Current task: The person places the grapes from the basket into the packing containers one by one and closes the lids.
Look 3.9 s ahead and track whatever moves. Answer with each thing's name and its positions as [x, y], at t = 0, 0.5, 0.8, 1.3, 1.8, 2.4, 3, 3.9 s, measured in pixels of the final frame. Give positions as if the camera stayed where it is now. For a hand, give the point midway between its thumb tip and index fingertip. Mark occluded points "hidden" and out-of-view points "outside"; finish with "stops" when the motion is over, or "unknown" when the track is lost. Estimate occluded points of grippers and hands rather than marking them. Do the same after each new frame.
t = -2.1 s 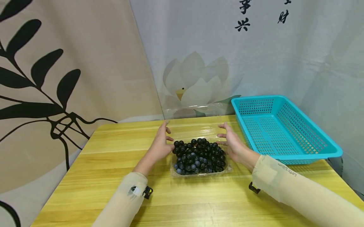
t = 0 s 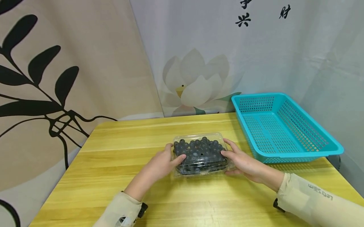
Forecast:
clear plastic clamshell container of dark grapes: [201, 154] [201, 155] [201, 155] [200, 155] [201, 155] [201, 152] [200, 142] [199, 141]
left hand: [174, 149] [180, 147] [180, 149] [176, 148] [176, 156] stops
right hand: [219, 145] [219, 147] [222, 151] [223, 153] [225, 153] [225, 166] [219, 158] [219, 156]

